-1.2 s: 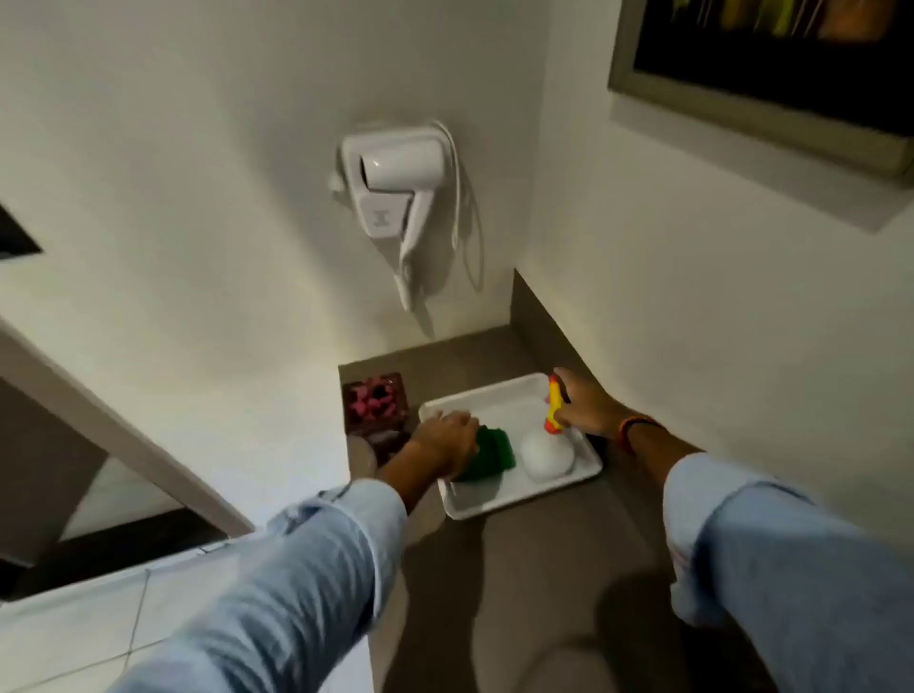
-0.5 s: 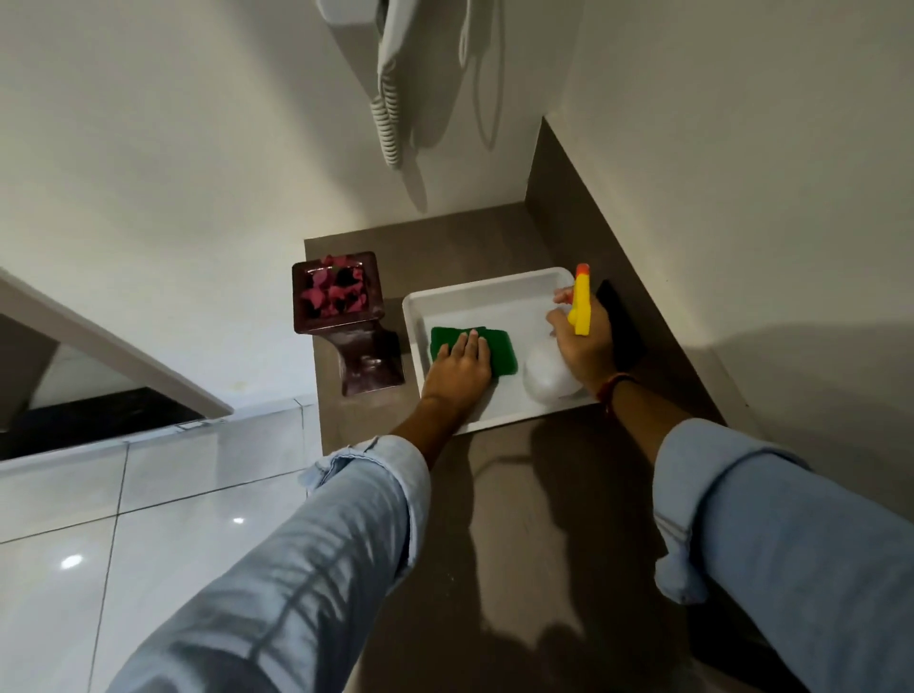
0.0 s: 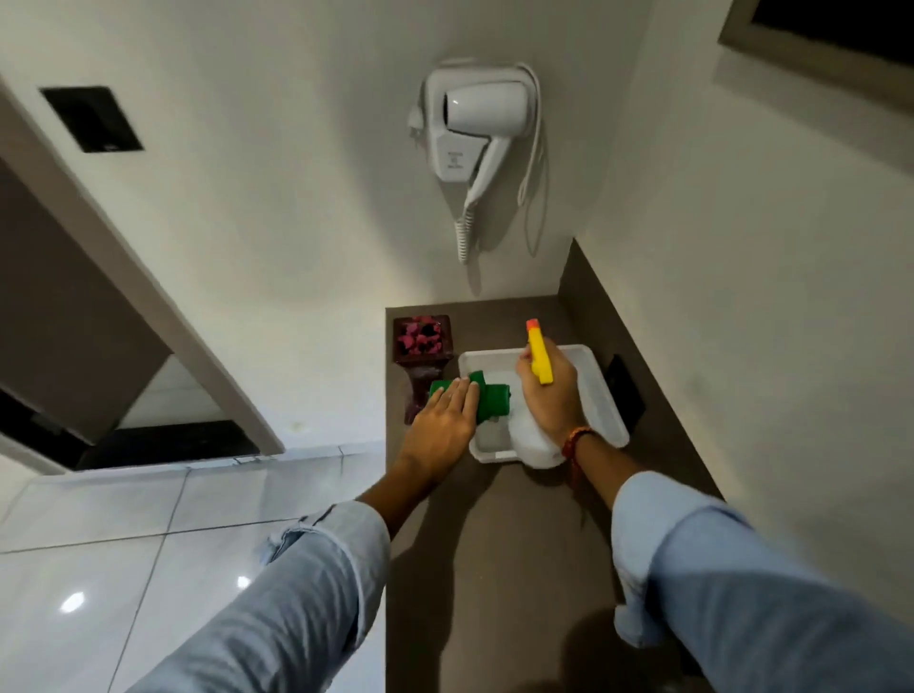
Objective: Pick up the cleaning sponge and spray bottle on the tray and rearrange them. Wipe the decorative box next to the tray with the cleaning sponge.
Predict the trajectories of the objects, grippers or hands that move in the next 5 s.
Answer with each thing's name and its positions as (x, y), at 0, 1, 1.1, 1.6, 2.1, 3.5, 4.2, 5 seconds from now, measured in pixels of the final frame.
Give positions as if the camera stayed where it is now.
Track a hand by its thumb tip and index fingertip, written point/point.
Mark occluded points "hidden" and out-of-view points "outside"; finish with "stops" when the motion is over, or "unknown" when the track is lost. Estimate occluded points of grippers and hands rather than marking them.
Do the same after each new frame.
green cleaning sponge: (473, 399) (414, 427) (422, 419) (422, 415) (411, 415) (434, 377) (442, 411) (388, 388)
white spray bottle with yellow nozzle: (534, 416) (532, 427) (556, 404) (571, 397) (544, 400) stops
left hand: (463, 426)/(466, 386) (422, 453)/(412, 416) (426, 446)/(418, 408) (421, 434)/(415, 399) (408, 425)/(402, 418) (457, 389)/(430, 375) (456, 427)/(436, 405) (415, 407)/(389, 383)
right hand: (523, 360)/(518, 350) (534, 367)/(530, 370) (552, 349)/(559, 338) (566, 363)/(587, 343) (476, 380)/(485, 363) (437, 363)/(428, 310) stops

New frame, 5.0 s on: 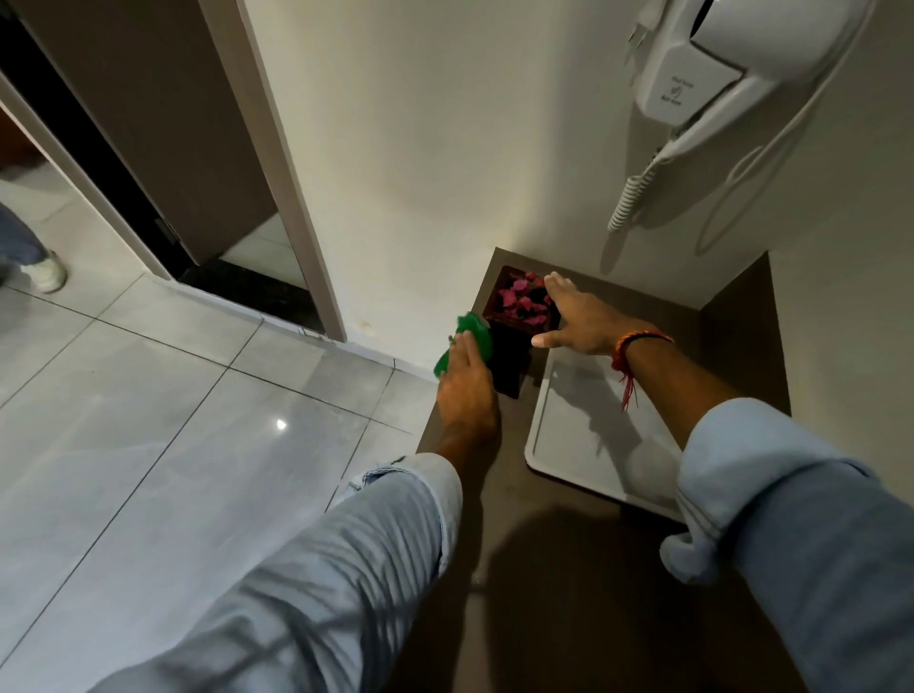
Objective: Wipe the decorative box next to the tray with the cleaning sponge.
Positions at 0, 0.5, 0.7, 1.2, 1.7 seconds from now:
green cleaning sponge: (466, 344) (479, 363) (479, 386) (487, 396) (510, 423)
left hand: (486, 378)/(469, 339) (492, 395)/(479, 357) (501, 418)/(494, 374) (506, 417)/(503, 384) (515, 411)/(508, 411)
right hand: (534, 343)/(550, 272) (533, 343)/(550, 273) (534, 342)/(551, 274) (537, 337)/(558, 272) (566, 343)/(614, 281)

